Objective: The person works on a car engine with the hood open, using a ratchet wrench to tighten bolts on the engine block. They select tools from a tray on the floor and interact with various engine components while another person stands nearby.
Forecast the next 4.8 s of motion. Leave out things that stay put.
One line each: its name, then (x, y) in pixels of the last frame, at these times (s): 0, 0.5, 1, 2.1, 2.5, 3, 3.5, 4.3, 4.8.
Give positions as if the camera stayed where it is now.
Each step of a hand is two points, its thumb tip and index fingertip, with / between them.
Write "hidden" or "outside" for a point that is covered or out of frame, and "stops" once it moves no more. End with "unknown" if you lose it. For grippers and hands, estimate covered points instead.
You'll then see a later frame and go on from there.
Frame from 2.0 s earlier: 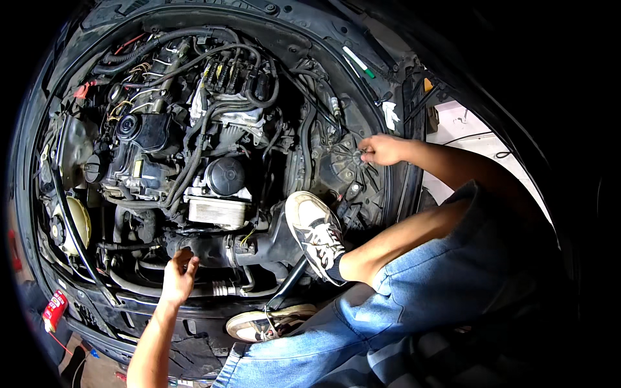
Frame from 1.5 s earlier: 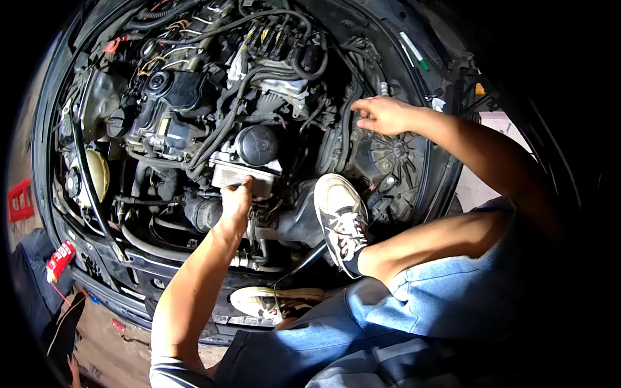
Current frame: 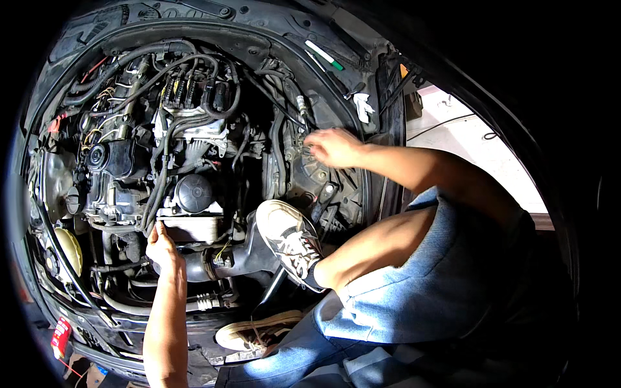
left hand: (158, 221)/(159, 222) (154, 305)/(151, 296) (203, 365)/(188, 372) (212, 358)/(198, 362) (206, 364)/(191, 366) (217, 367)/(200, 361) outside (313, 350)/(303, 346) (329, 277)/(322, 276)
right hand: (312, 149)/(306, 141) (313, 86)/(306, 71) (186, 252)/(165, 250) (166, 322)/(142, 309) (161, 321)/(137, 304) (197, 347)/(185, 331) (205, 352)/(190, 340) (379, 315)/(380, 313) (406, 286)/(404, 286)

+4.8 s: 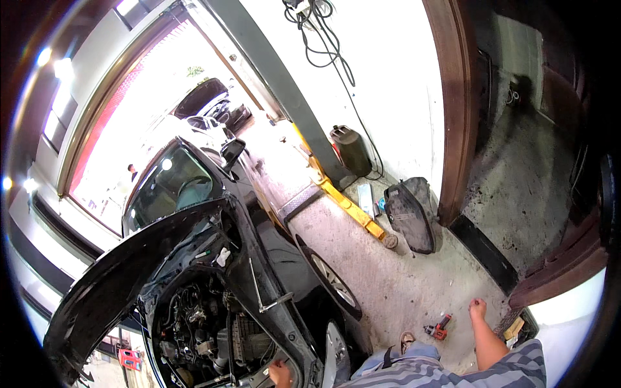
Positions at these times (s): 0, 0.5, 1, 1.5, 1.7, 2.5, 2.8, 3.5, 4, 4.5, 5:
ratchet wrench with black grip: (278, 301) (278, 301) (278, 301) (278, 301) (278, 301) (278, 301) (269, 305) (268, 345) outside hidden hidden
long chrome extension bar: (255, 283) (255, 283) (255, 283) (255, 283) (255, 283) (255, 283) (255, 283) (240, 326) outside hidden hidden
left hand: (281, 361)/(279, 362) (289, 332)/(284, 335) (288, 363)/(284, 369) outside (462, 387)/(462, 385) outside outside outside outside unknown
right hand: (472, 302)/(471, 302) (473, 302)/(473, 304) (414, 246)/(414, 248) (360, 234)/(358, 232) (342, 287)/(341, 287) (300, 338)/(293, 334) (276, 309)/(268, 301) (271, 346)/(262, 347) outside unknown

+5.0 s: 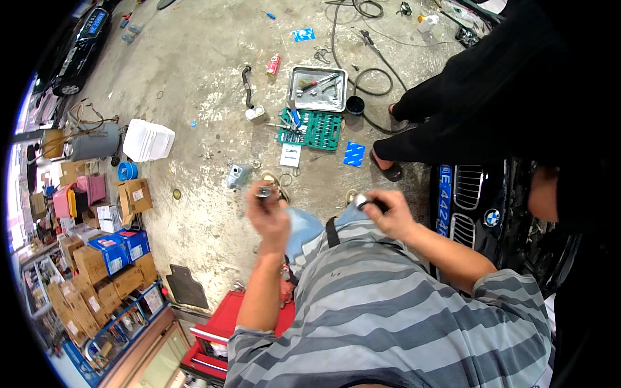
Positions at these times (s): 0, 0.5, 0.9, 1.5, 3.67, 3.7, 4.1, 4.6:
ratchet wrench with black grip: (372, 203) (291, 119) (306, 126) (323, 101) (410, 229) (407, 218) (346, 139) (328, 143)
long chrome extension bar: (264, 193) (258, 125) (292, 129) (324, 95) stops
left hand: (266, 192)/(265, 182) (247, 87)/(252, 86) (286, 101)/(285, 105) (295, 139)/(296, 142) (350, 153)/(348, 150) (365, 162)/(362, 159) (333, 117)/(344, 124) (301, 140)/(307, 144)
right hand: (362, 210)/(365, 202) (284, 136)/(293, 133) (299, 136)/(302, 137) (323, 107)/(327, 108) (396, 229)/(397, 227) (392, 221)/(396, 216) (350, 158)/(347, 135) (358, 95)/(361, 95)

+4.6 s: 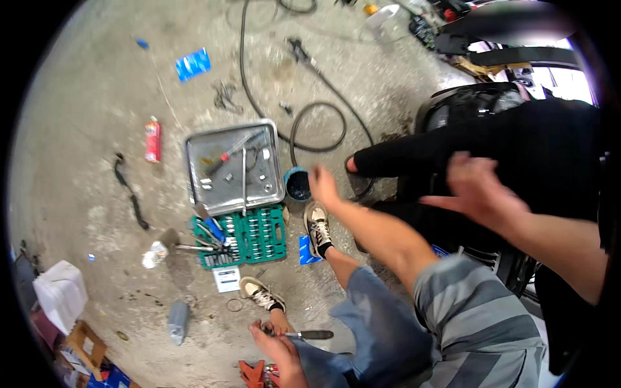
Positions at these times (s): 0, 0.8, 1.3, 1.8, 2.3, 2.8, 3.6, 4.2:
ratchet wrench with black grip: (301, 335) (322, 348) outside outside (476, 364) (474, 350) (496, 320) (506, 299)
chrome socket with swivel joint: hidden (325, 307) outside outside (529, 277) (522, 237) (525, 241) (526, 242)
left hand: (248, 324)/(258, 319) (283, 334)/(287, 321) outside outside (529, 278)/(525, 280) (522, 237)/(518, 240) (525, 244)/(521, 243) (526, 245)/(523, 241)
right hand: (309, 173)/(313, 169) (315, 318)/(318, 301) outside outside (477, 365)/(472, 368) (476, 350)/(473, 356) (497, 319)/(495, 323) (508, 299)/(506, 301)

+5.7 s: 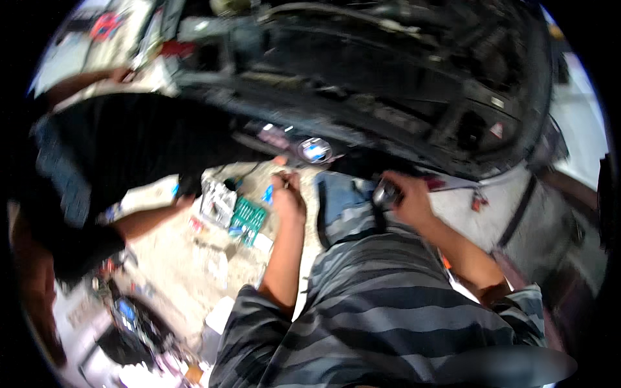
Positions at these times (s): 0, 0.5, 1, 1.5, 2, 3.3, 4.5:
ratchet wrench with black grip: (388, 193) (355, 128) (366, 148) (330, 212) (241, 248) (250, 221) (234, 222)
chrome socket with swivel joint: (286, 182) (253, 220) (235, 241) (269, 270) (240, 258) hidden hidden
left hand: (273, 177)/(283, 175) (228, 239)/(229, 235) (230, 244)/(230, 240) (264, 272)/(266, 265) (234, 260)/(239, 252) (277, 221)/(278, 219) (242, 225)/(244, 225)
right hand: (384, 191)/(387, 175) (352, 132)/(350, 120) (359, 153)/(365, 142) (328, 219)/(338, 216) (241, 254)/(246, 248) (248, 222)/(253, 223) (229, 218)/(238, 224)

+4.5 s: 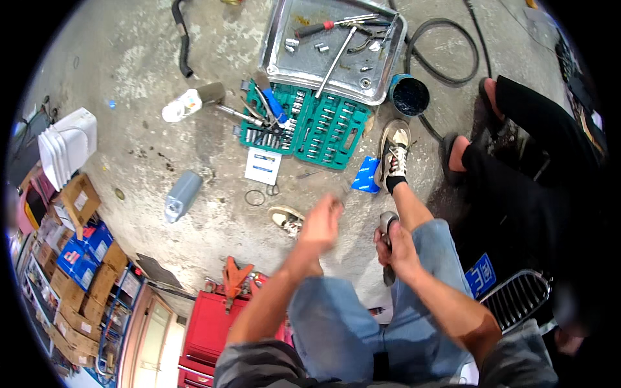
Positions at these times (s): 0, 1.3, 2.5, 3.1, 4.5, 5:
ratchet wrench with black grip: (388, 242) outside outside (508, 364) (535, 335) (530, 334)
chrome socket with swivel joint: hidden outside hidden (524, 352) (537, 311) (535, 308)
short chrome extension bar: (342, 194) outside outside (521, 358) (537, 321) (536, 318)
left hand: (338, 208)/(335, 203) outside (498, 377)/(496, 378) (528, 350)/(525, 353) (536, 312)/(534, 312) (534, 307)/(533, 311)
right hand: (392, 222)/(375, 245) outside outside (507, 368)/(505, 363) (535, 336)/(533, 338) (528, 340)/(527, 340)

